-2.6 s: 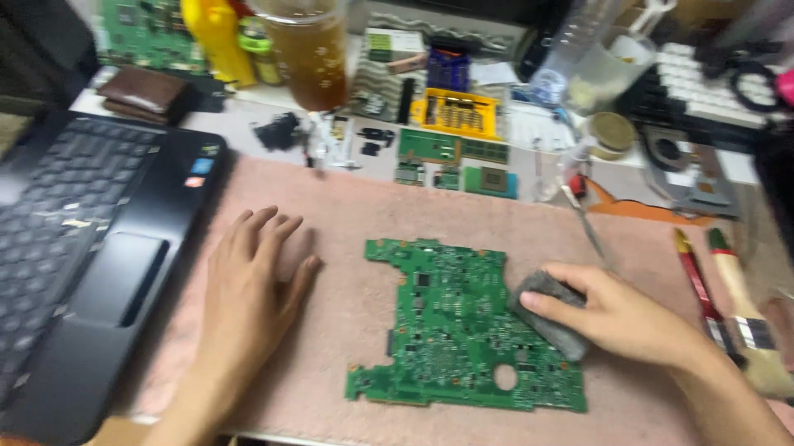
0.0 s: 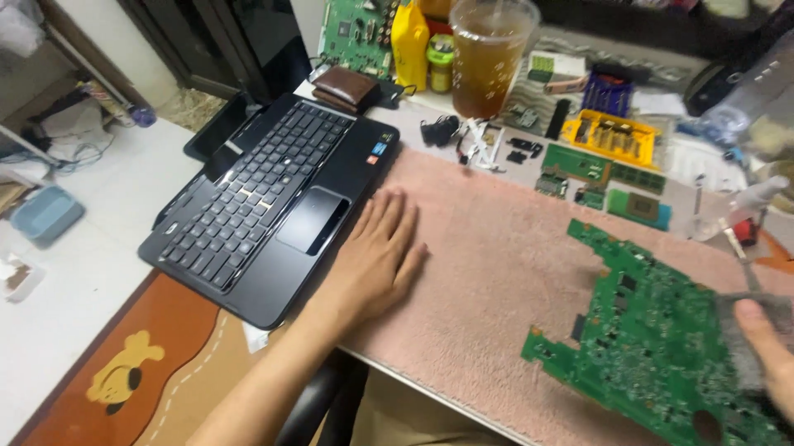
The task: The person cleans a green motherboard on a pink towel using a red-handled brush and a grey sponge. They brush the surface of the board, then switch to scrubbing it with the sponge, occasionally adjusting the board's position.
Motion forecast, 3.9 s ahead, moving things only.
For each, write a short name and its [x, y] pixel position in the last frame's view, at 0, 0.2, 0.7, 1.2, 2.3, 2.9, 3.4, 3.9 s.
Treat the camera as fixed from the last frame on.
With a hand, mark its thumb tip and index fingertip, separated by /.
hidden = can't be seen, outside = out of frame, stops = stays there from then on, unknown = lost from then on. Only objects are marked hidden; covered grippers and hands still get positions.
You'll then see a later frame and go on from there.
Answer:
green laptop motherboard: [658, 347] [643, 336] [616, 342] [579, 334] [589, 301] [587, 313] [588, 316] [591, 305]
grey sponge: [748, 341] [738, 330] [703, 333] [661, 303] [518, 232] [519, 241] [521, 248] [532, 262]
left hand: [427, 246]/[415, 200] [532, 301]/[550, 261] [473, 225]/[483, 183] [508, 262]/[508, 209] [498, 242]/[483, 157] [499, 240]/[486, 157] [501, 239]/[486, 156] [525, 262]/[504, 154]
right hand: [741, 299]/[736, 284] [729, 297]/[722, 296] [692, 301]/[678, 311] [643, 285]/[656, 311] [510, 242]/[520, 244] [525, 252]/[523, 252] [528, 261]/[527, 256] [546, 263]/[526, 269]

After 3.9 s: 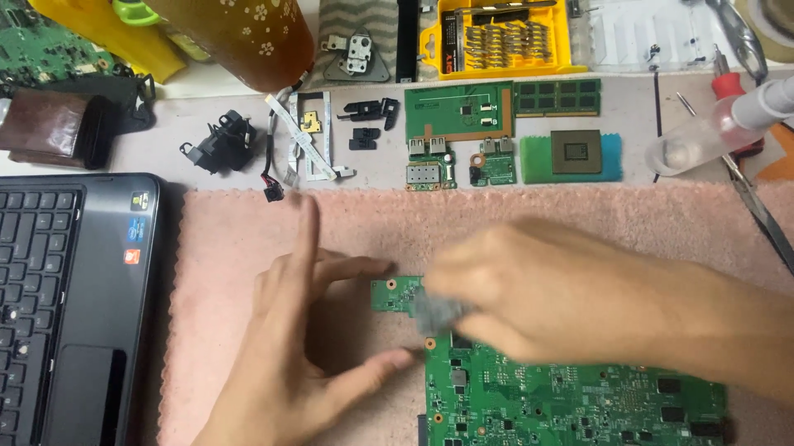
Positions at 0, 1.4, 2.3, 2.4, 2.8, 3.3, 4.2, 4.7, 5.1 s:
green laptop motherboard: [536, 388] [522, 391] [509, 390] [507, 390] [499, 390] [501, 393] [503, 406] [509, 421] [517, 429]
grey sponge: [439, 312] [472, 295] [498, 282] [499, 251] [483, 272] [499, 295] [536, 272] [535, 275] [522, 320]
left hand: [415, 365]/[304, 199] [415, 325]/[377, 192] [412, 328]/[374, 196] [410, 330]/[369, 196] [417, 326]/[376, 196] [414, 325]/[376, 199] [416, 333]/[369, 197] [416, 338]/[364, 193] [483, 434]/[439, 230]
right hand: [458, 309]/[435, 325] [487, 297]/[479, 306] [481, 300]/[501, 293] [487, 267]/[490, 256] [464, 295]/[468, 289] [479, 314]/[520, 325] [510, 290]/[519, 313] [507, 289]/[524, 303] [513, 331]/[531, 338]

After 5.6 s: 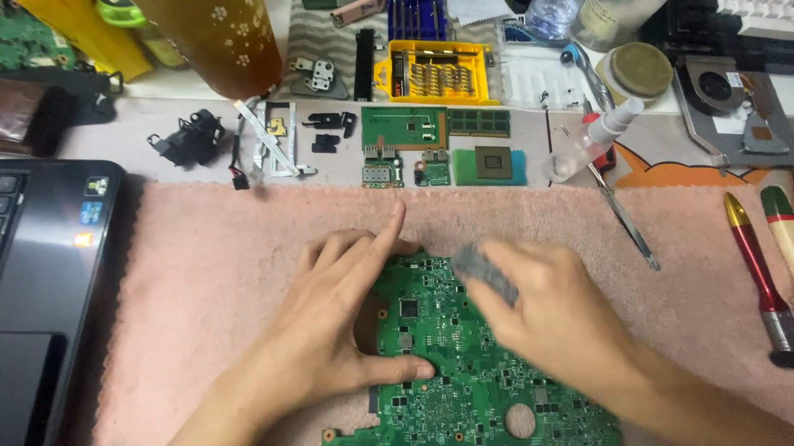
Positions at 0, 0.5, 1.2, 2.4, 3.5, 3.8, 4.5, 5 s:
green laptop motherboard: [462, 353] [463, 356] [453, 359] [454, 358] [443, 353] [454, 360] [456, 371] [459, 368]
grey sponge: [484, 273] [482, 262] [508, 309] [532, 312] [420, 287] [463, 288] [407, 284] [547, 286]
left hand: [434, 381]/[398, 206] [431, 383]/[398, 208] [432, 383]/[396, 206] [431, 384]/[399, 210] [374, 301]/[365, 194] [372, 297]/[363, 199] [375, 299]/[368, 199] [377, 301]/[358, 193]
right hand: [472, 281]/[467, 286] [466, 269]/[480, 284] [489, 318]/[513, 339] [512, 314]/[545, 336] [396, 306]/[400, 293] [462, 299]/[445, 285] [410, 295]/[389, 281] [551, 292]/[533, 283]

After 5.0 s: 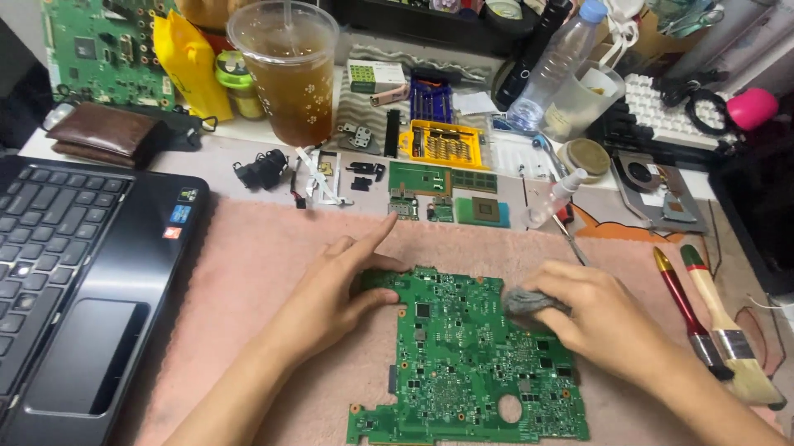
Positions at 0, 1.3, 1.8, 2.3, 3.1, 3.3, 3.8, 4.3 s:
grey sponge: [530, 301] [418, 320] [535, 335] [429, 302] [555, 309] [449, 314] [457, 325] [537, 337]
left hand: [400, 301]/[395, 214] [397, 302]/[402, 217] [396, 300]/[399, 220] [424, 388]/[401, 270] [419, 386]/[401, 272] stops
right hand: [533, 306]/[519, 300] [426, 328]/[417, 327] [534, 344]/[513, 324] [418, 320]/[410, 301] [550, 320]/[540, 304] [439, 329]/[432, 314] [460, 330]/[455, 325] [543, 343]/[533, 331]

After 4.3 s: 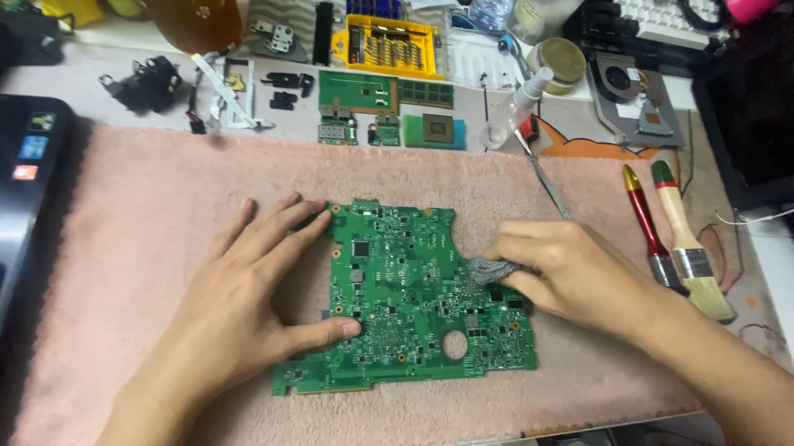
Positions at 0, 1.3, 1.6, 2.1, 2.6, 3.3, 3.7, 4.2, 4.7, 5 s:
green laptop motherboard: [409, 294] [385, 309] [377, 327] [369, 319] [368, 291] [349, 313] [353, 315] [397, 304] [407, 294] [399, 316]
grey sponge: [493, 270] [353, 263] [350, 276] [348, 298] [346, 339] [314, 359] [304, 354] [286, 369] [317, 366] [447, 331]
left hand: [354, 335]/[327, 212] [336, 407]/[307, 361] [332, 415]/[310, 361] [329, 419]/[312, 357] [325, 427]/[308, 352] [281, 403]/[253, 302] [284, 388]/[227, 301] [275, 401]/[244, 281] [279, 402]/[258, 290] [315, 430]/[299, 314]
right hand: [498, 276]/[488, 264] [362, 273]/[351, 254] [356, 277]/[340, 281] [358, 305]/[347, 297] [355, 348]/[345, 339] [319, 368]/[311, 355] [310, 360]/[297, 347] [297, 381]/[279, 370] [320, 380]/[310, 381] [407, 341]/[420, 343]

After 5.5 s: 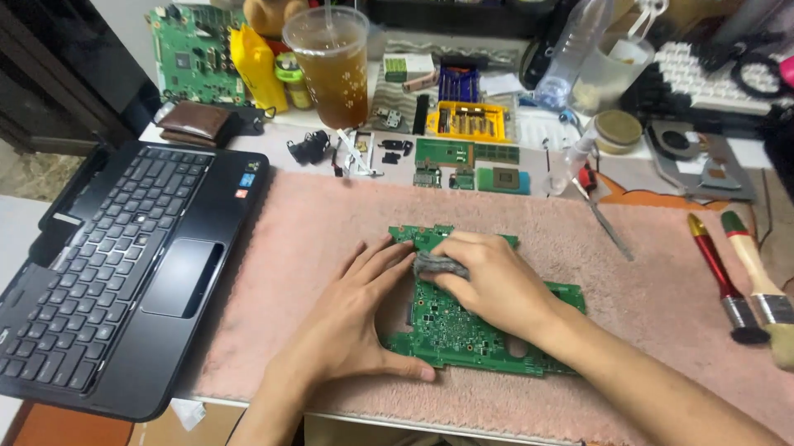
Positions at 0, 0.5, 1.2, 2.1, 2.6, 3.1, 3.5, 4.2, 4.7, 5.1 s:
green laptop motherboard: [471, 317] [476, 281] [470, 296] [468, 308] [477, 292] [476, 293] [470, 294] [460, 287] [462, 291] [455, 294]
grey sponge: [438, 266] [424, 322] [440, 292] [435, 277] [467, 240] [454, 230] [459, 229] [454, 347] [476, 223] [472, 289]
left hand: [431, 385]/[418, 253] [431, 379]/[423, 249] [431, 377]/[423, 253] [414, 392]/[424, 251] [410, 396]/[424, 245] [447, 379]/[436, 241] [444, 381]/[433, 244] [444, 383]/[431, 248] stops
right hand: [426, 277]/[427, 266] [452, 329]/[438, 336] [459, 297]/[448, 294] [436, 289]/[434, 280] [459, 253]/[444, 240] [458, 243]/[448, 231] [462, 241]/[450, 237] [464, 350]/[448, 340] [479, 227]/[475, 218] [477, 296]/[469, 289]

